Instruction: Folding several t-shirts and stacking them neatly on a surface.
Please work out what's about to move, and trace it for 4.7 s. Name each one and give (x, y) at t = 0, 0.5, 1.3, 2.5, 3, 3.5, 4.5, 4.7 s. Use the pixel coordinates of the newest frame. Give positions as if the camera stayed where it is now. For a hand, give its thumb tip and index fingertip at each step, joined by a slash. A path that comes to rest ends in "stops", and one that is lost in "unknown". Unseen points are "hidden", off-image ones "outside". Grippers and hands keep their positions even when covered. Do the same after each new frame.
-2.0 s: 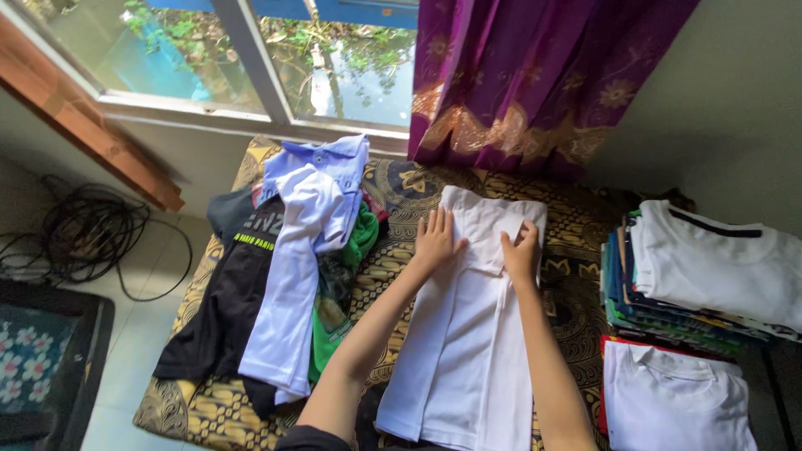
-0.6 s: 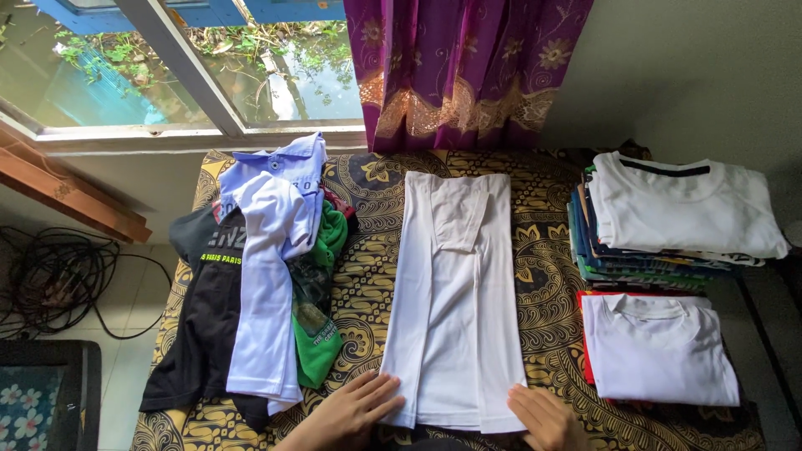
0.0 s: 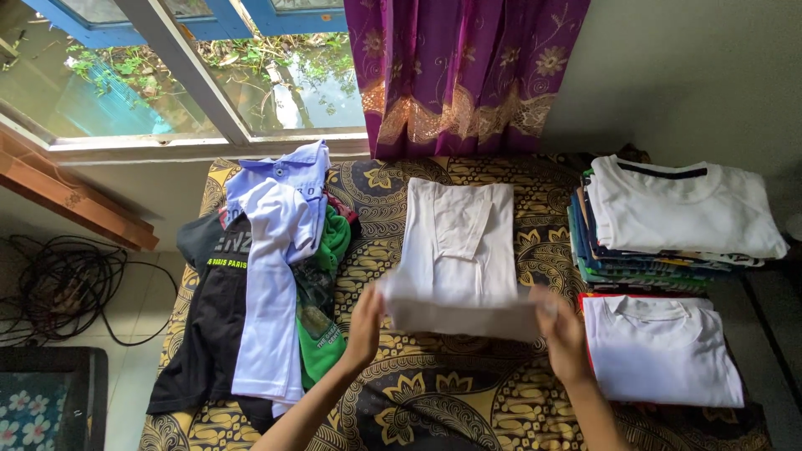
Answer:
left hand: (384, 311)/(395, 308) (411, 286)/(420, 281) (407, 326)/(393, 296) (407, 249)/(407, 245) (411, 247)/(387, 237) (440, 243)/(431, 217) (464, 320)/(464, 275) (423, 319)/(430, 281)
right hand: (539, 326)/(535, 310) (511, 309)/(512, 302) (509, 339)/(531, 307) (510, 247)/(509, 245) (488, 247)/(514, 223) (452, 245)/(466, 219) (497, 270)/(525, 262) (483, 322)/(504, 257)

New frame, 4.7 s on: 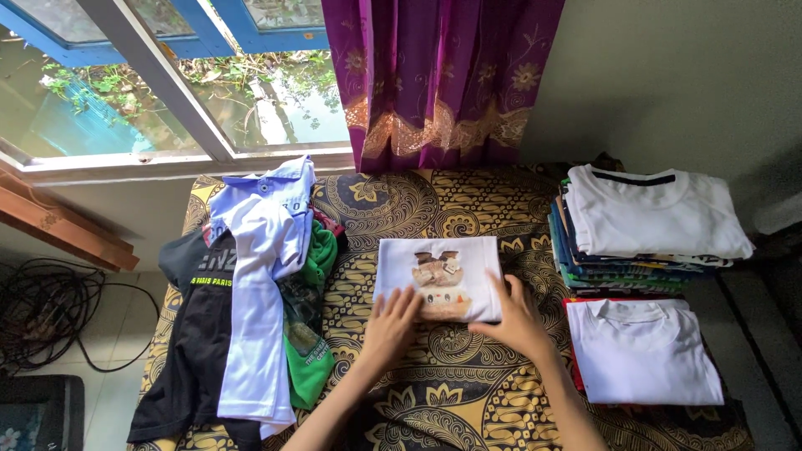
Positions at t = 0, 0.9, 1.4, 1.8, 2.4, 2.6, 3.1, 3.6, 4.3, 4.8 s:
white t-shirt with brown cartoon print: (439, 278) (436, 309) (434, 306) (437, 304) (451, 303) (531, 283) (500, 297) (475, 341) (647, 214) (646, 209)
left hand: (412, 331)/(417, 292) (385, 282)/(367, 260) (420, 293)/(397, 265) (430, 276)/(409, 245) (464, 277)/(461, 264) (490, 256)/(495, 242) (438, 293)/(447, 272) (413, 347)/(401, 329) (571, 202)/(568, 186) (596, 189)/(570, 189)
right hand: (470, 331)/(488, 267) (487, 275)/(498, 255) (441, 295)/(462, 262) (481, 295)/(498, 276) (400, 363)/(386, 360) (461, 323)/(456, 293) (535, 335)/(537, 313) (506, 332)/(526, 333) (742, 207)/(747, 222) (712, 186)/(723, 193)

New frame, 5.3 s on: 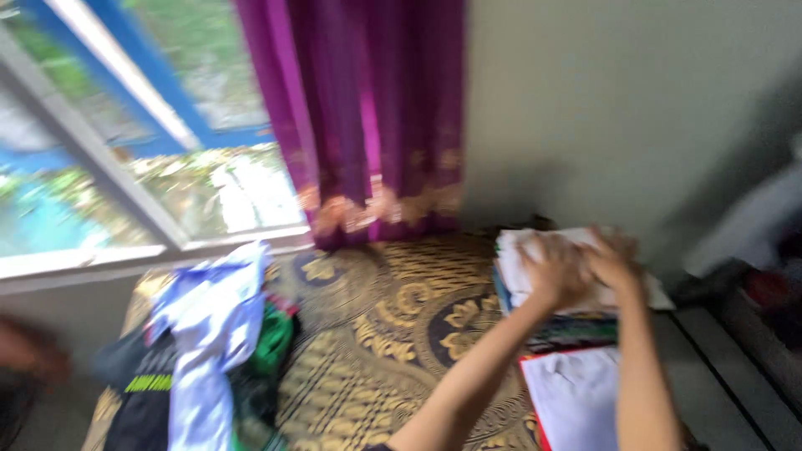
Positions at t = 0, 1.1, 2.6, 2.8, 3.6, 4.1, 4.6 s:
white t-shirt with brown cartoon print: (570, 267) (553, 269) stops
plain white t-shirt: (200, 370) outside (301, 349) (352, 327) (312, 337) (344, 374) (348, 415)
left hand: (592, 272)/(573, 238) (186, 326)/(179, 321) (322, 337)/(273, 303) (344, 326)/(298, 295) (204, 280)/(192, 252) (143, 405)/(114, 369) (208, 337)/(214, 323)
right hand: (578, 242)/(595, 220) (509, 296)/(513, 270) (405, 310)/(399, 296) (456, 275)/(450, 264) (486, 273)/(518, 251) (562, 267)/(554, 266) (510, 261)/(517, 258)

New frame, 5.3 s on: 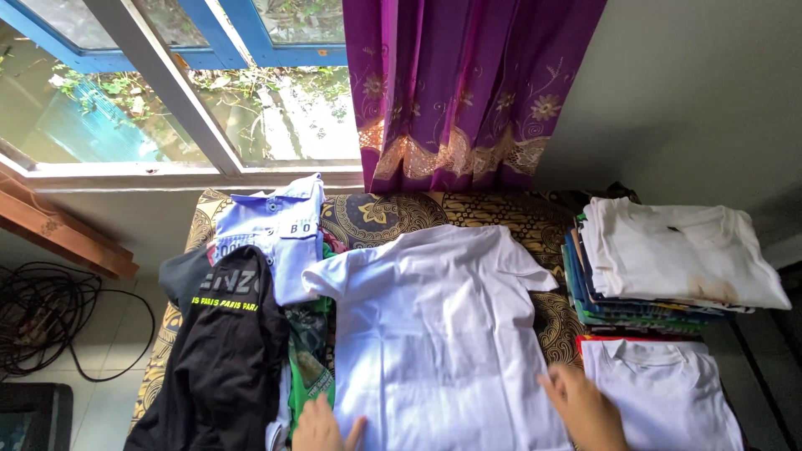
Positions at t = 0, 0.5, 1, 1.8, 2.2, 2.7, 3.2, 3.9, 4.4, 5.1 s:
plain white t-shirt: (439, 341) (435, 343) (443, 351) (442, 352) (441, 358) (427, 361) (423, 360) (417, 355) (418, 360) (441, 359)
left hand: (363, 417)/(323, 387) (356, 433)/(320, 415) unknown
right hand: (540, 380)/(553, 375) (546, 427)/(559, 425) outside/(582, 448) outside outside outside (487, 424)/(497, 379) (434, 242)/(454, 213) (363, 266)/(356, 261) (434, 244)/(438, 251)

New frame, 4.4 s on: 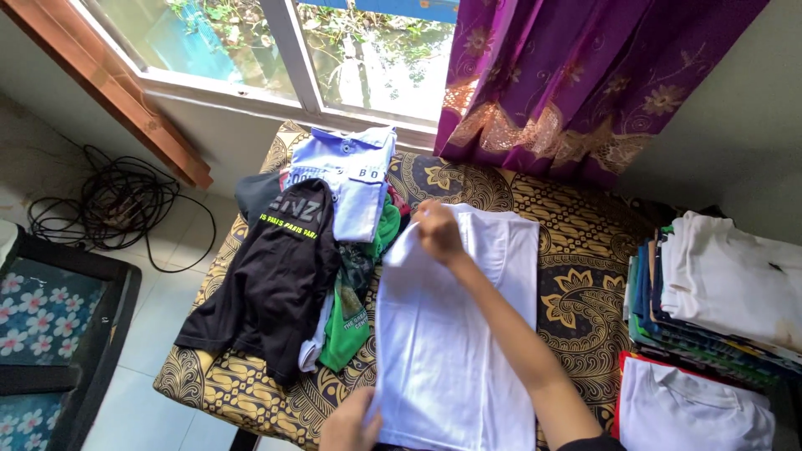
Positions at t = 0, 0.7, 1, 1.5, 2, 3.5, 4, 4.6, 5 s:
plain white t-shirt: (454, 328) (476, 334) (475, 333) (476, 334) (479, 328) (478, 333) (495, 290) (484, 290) (488, 291)
left hand: (375, 406)/(367, 391) outside/(436, 412) (417, 447)/(416, 425) (415, 424)/(399, 419) (484, 234)/(463, 203) (407, 435)/(420, 425) (430, 299)/(433, 292) (422, 337)/(421, 336) (443, 313)/(438, 293)
right hand: (421, 224)/(415, 218) (496, 221)/(498, 229) (496, 227)/(503, 223) (490, 231)/(512, 213) (496, 243)/(516, 218) outside (584, 329)/(557, 329) (532, 352)/(532, 350) (533, 319)/(531, 313)

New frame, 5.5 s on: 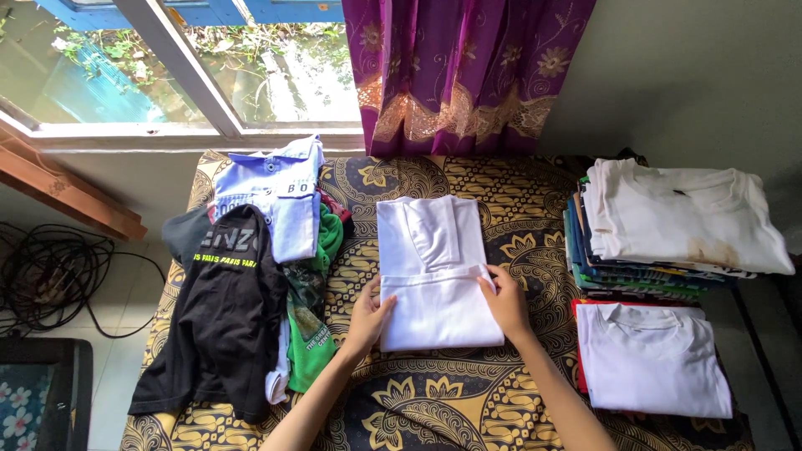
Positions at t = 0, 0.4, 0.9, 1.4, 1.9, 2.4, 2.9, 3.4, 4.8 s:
plain white t-shirt: (436, 273) (436, 275) (435, 274) (437, 342) (433, 286) (431, 290) (427, 292) (431, 286) (434, 307)
left hand: (394, 297)/(382, 276) (394, 296)/(377, 271) (384, 348)/(397, 323) (379, 419)/(385, 409) (383, 254)/(384, 254) (428, 280)/(422, 253) (404, 315)/(370, 273) (384, 315)/(388, 304) (442, 282)/(440, 249)
right hand: (480, 279)/(485, 269) (483, 277)/(491, 270) (494, 345)/(483, 317) (509, 406)/(497, 387) (482, 249)/(483, 253) (431, 274)/(431, 245) (455, 320)/(471, 272) (486, 309)/(485, 296) (442, 362)/(440, 344)

